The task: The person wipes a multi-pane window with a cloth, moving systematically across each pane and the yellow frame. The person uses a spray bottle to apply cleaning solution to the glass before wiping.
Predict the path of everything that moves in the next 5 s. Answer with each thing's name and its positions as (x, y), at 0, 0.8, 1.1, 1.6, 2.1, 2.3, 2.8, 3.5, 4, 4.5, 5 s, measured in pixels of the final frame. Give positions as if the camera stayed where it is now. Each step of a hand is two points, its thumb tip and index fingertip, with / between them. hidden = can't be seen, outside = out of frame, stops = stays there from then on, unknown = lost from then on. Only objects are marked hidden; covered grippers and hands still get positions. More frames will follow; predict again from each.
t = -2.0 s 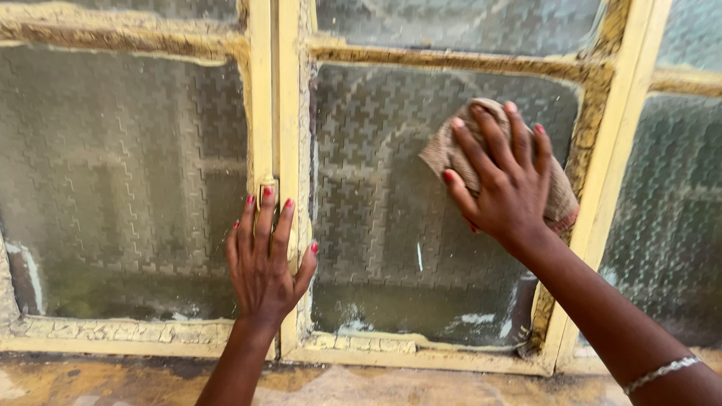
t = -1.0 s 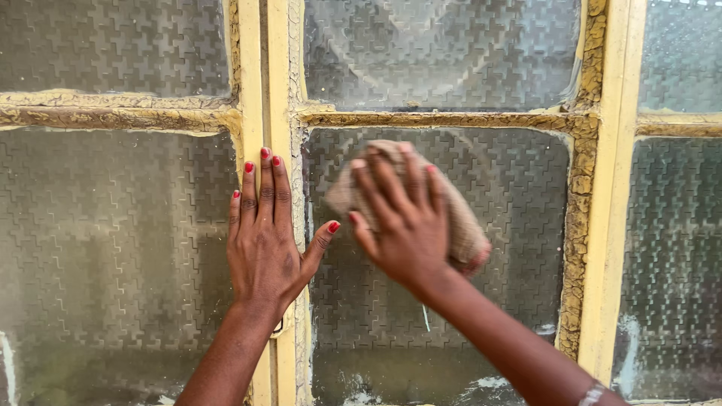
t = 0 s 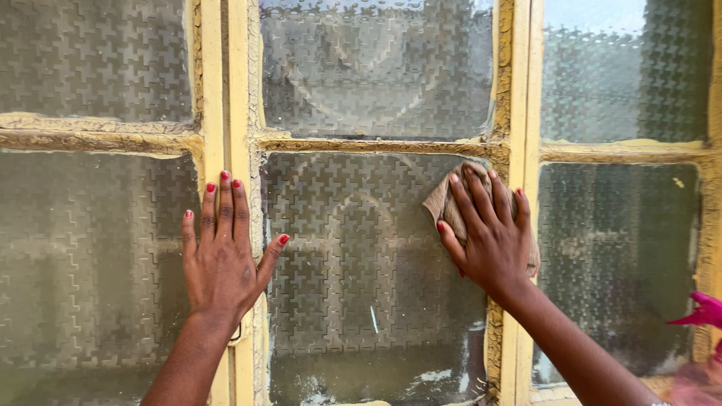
brown cleaning cloth: (482, 214) (509, 206) (516, 141) (524, 151) (539, 263) (541, 246) (606, 206) (645, 208) (571, 201) (669, 107) (568, 70)
left hand: (282, 236)/(234, 181) (359, 261)/(334, 201) (445, 211)/(425, 151) (467, 189)/(461, 145) (463, 190)/(456, 147) (462, 192)/(456, 148) (461, 193)/(456, 149) (461, 194)/(453, 151) (479, 184)/(470, 138) (524, 113)/(514, 52) (525, 112)/(507, 51)
right hand: (444, 223)/(458, 178) (496, 185)/(512, 148) (512, 118)/(516, 82) (514, 150)/(510, 110) (515, 294)/(498, 254) (514, 266)/(504, 222) (595, 193)/(607, 166) (629, 187)/(658, 163) (538, 180)/(543, 161) (647, 78)/(669, 50) (529, 49)/(538, 16)

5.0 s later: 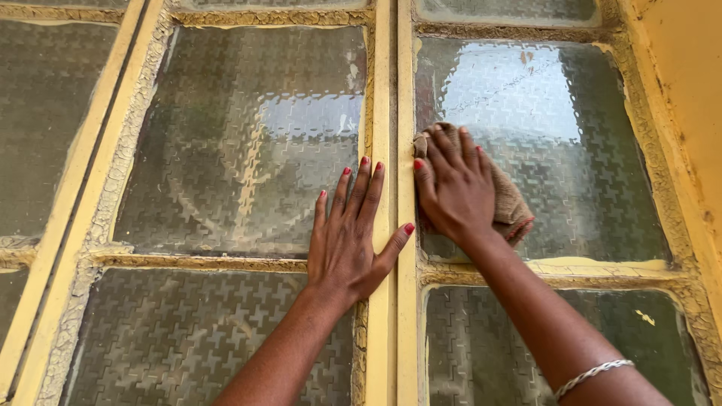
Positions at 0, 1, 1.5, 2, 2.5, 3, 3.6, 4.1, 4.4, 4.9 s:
brown cleaning cloth: (472, 183) (648, 263) (499, 270) (499, 193) (604, 181) (646, 233) (680, 314) (480, 322) (492, 352) (679, 366)
left hand: (408, 228)/(377, 166) (394, 231)/(362, 177) (394, 227)/(362, 177) (393, 234)/(363, 178) (390, 233)/(359, 177) (392, 232)/(357, 183) (379, 309)/(353, 248) (377, 309)/(353, 251) (373, 308)/(350, 250) (368, 315)/(344, 258)
right hand: (420, 164)/(433, 134) (618, 242)/(628, 206) (453, 268)/(450, 225) (458, 177)/(461, 147) (571, 151)/(586, 124) (616, 202)/(645, 174) (642, 291)/(663, 253) (429, 307)/(435, 264) (440, 355)/(435, 310) (639, 338)/(653, 300)

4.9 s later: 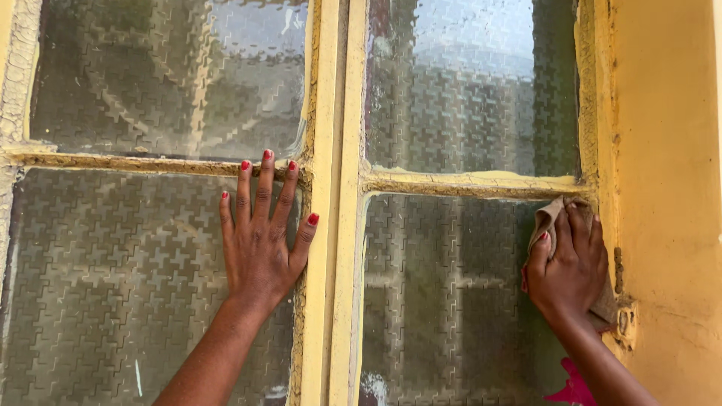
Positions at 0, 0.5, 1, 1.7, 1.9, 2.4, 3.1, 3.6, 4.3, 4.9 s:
brown cleaning cloth: (569, 262) (485, 263) (416, 251) outside (433, 357) (480, 273) outside (433, 278) (429, 381) (416, 324)
left hand: (315, 218)/(292, 165) (312, 237)/(294, 188) (315, 236)/(296, 188) (309, 331)/(293, 277) (308, 331)/(293, 278) (310, 330)/(293, 278) (312, 328)/(296, 277) (312, 330)/(296, 279) (310, 332)/(294, 280) (296, 327)/(293, 279)
right hand: (544, 241)/(562, 212) (447, 252)/(457, 215) (368, 254)/(370, 213) outside/(362, 403) (389, 375)/(383, 331) (446, 261)/(451, 227) outside (391, 294)/(382, 264) outside (366, 347)/(372, 306)

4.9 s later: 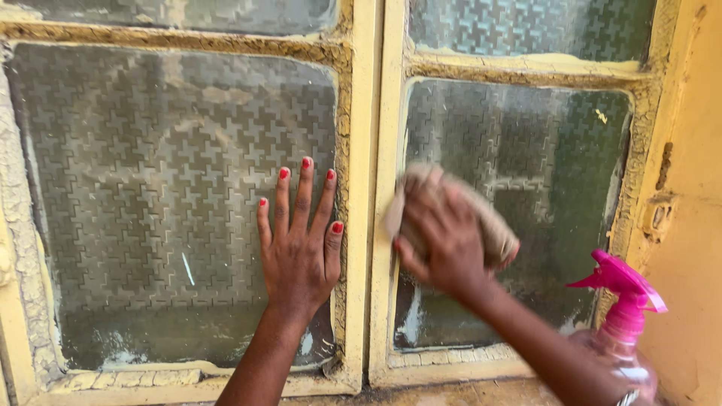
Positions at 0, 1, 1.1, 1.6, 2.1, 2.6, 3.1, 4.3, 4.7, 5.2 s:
brown cleaning cloth: (449, 219) (415, 129) (414, 180) (409, 259) (408, 146) (407, 240) (369, 133) (366, 243) (365, 252) (377, 106)
left hand: (337, 219)/(330, 173) (335, 222)/(331, 177) (337, 222)/(331, 177) (337, 222)/(331, 176) (334, 222)/(331, 175) (327, 214)/(318, 160) (278, 123)/(264, 54) (270, 194)/(245, 133) (269, 217)/(244, 156) (267, 215)/(247, 159)
right hand: (399, 242)/(405, 203) (382, 122)/(394, 65) (379, 182)/(388, 129) (375, 280)/(369, 231) (375, 141)/(379, 91) (367, 242)/(371, 204) (336, 100)/(356, 40) (343, 224)/(364, 180) (348, 227)/(376, 182) (346, 70)/(377, 15)

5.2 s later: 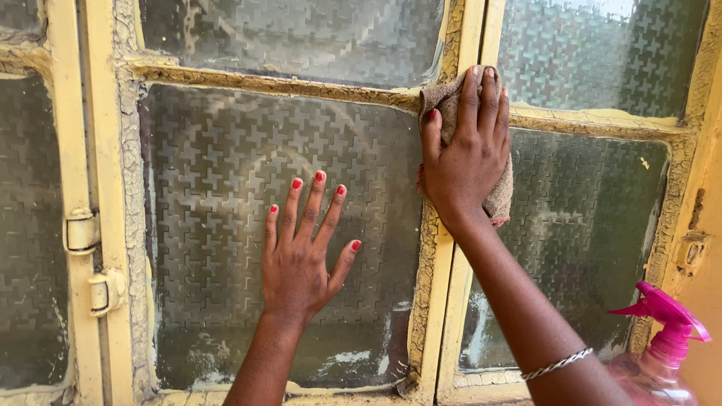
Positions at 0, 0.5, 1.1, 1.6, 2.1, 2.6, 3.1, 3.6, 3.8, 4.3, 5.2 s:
brown cleaning cloth: (465, 147) (453, 257) (454, 333) (389, 182) (263, 169) (227, 158) (233, 232) (232, 144) (283, 153) (412, 170) (205, 160)
left hand: (355, 241)/(343, 190) (352, 240)/(340, 189) (351, 241)/(340, 190) (197, 169)/(168, 93) (164, 158)/(118, 87) (135, 144)/(116, 87) (140, 152)/(109, 92) (145, 153)/(107, 88) (145, 157)/(112, 93) (150, 158)/(118, 94) (167, 166)/(122, 93)
right hand: (438, 114)/(475, 69) (424, 241)/(453, 199) (425, 313)/(419, 292) (328, 154)/(371, 107) (199, 164)/(209, 108) (154, 168)/(153, 116) (174, 269)/(155, 223) (170, 166)/(163, 99) (221, 164)/(223, 99) (359, 168)/(379, 111) (130, 164)/(132, 106)

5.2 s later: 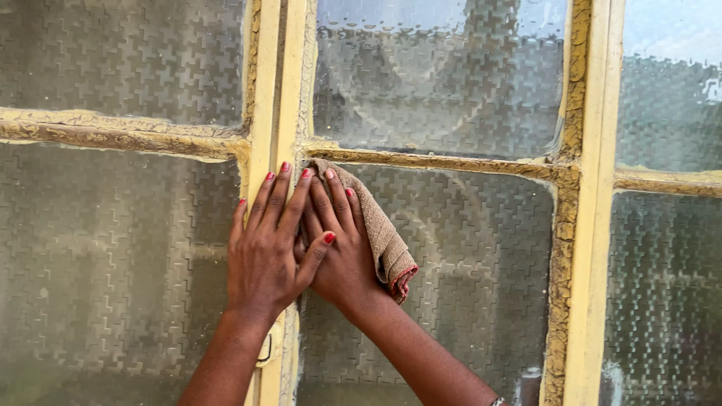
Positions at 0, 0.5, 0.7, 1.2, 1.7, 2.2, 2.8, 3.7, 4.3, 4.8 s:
brown cleaning cloth: (354, 226) (499, 228) (538, 230) (540, 290) (466, 254) (353, 298) (507, 235) outside (518, 294) (454, 236)
left hand: (332, 232)/(305, 173) (324, 231)/(303, 174) (322, 231)/(301, 174) (321, 250)/(300, 189) (304, 252)/(289, 201) (304, 248)/(289, 199) (309, 251)/(292, 201) (312, 265)/(284, 211) stops
right hand: (294, 230)/(303, 182) (445, 218)/(461, 172) (484, 221)/(504, 178) (481, 290)/(492, 244) (408, 245)/(421, 202) (294, 310)/(302, 266) (459, 220)/(477, 184) (472, 381)/(516, 352) (480, 252)/(529, 224) (402, 210)/(437, 171)

